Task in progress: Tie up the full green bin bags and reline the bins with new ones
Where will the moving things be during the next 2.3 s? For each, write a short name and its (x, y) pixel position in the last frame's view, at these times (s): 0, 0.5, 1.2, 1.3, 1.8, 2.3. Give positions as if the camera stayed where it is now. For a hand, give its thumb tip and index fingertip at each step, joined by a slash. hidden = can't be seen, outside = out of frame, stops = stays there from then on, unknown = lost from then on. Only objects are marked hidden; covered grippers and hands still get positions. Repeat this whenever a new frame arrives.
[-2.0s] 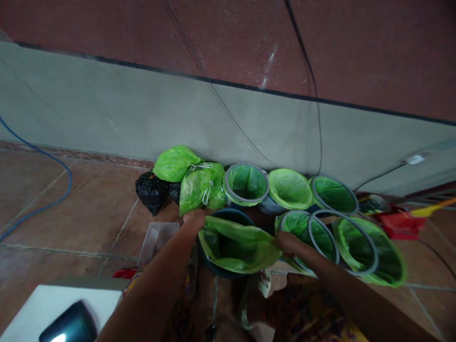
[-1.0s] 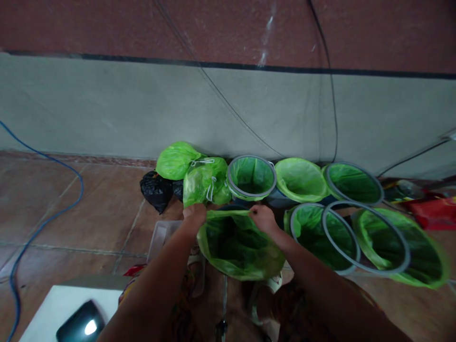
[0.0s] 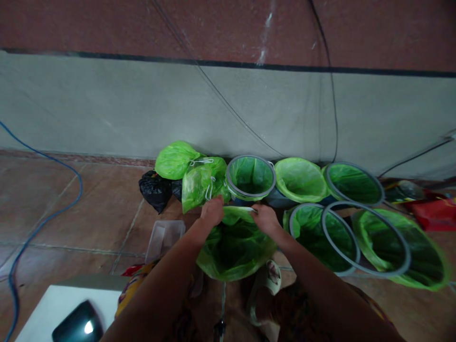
left hand: (219, 208)/(221, 205) (215, 203)/(215, 201) (224, 214)/(224, 209) (222, 214)/(223, 210) (229, 209)/(222, 214) (226, 210)/(222, 213)
right hand: (251, 213)/(250, 214) (258, 221)/(253, 217) (257, 208)/(252, 209) (257, 208)/(252, 209) (252, 216)/(250, 218) (244, 220)/(243, 210)

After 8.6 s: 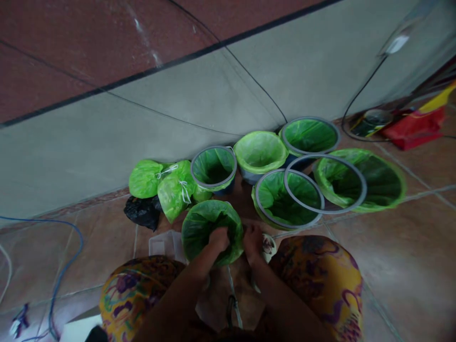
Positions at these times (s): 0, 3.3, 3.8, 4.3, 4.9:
open green bin bag: (212, 232) (205, 235) (206, 238) (207, 236) (207, 246)
dark blue bin: (214, 237) (206, 241) (206, 241) (208, 242) (208, 253)
grey plastic bin ring: (326, 183) (326, 183) (326, 183) (281, 201) (216, 226)

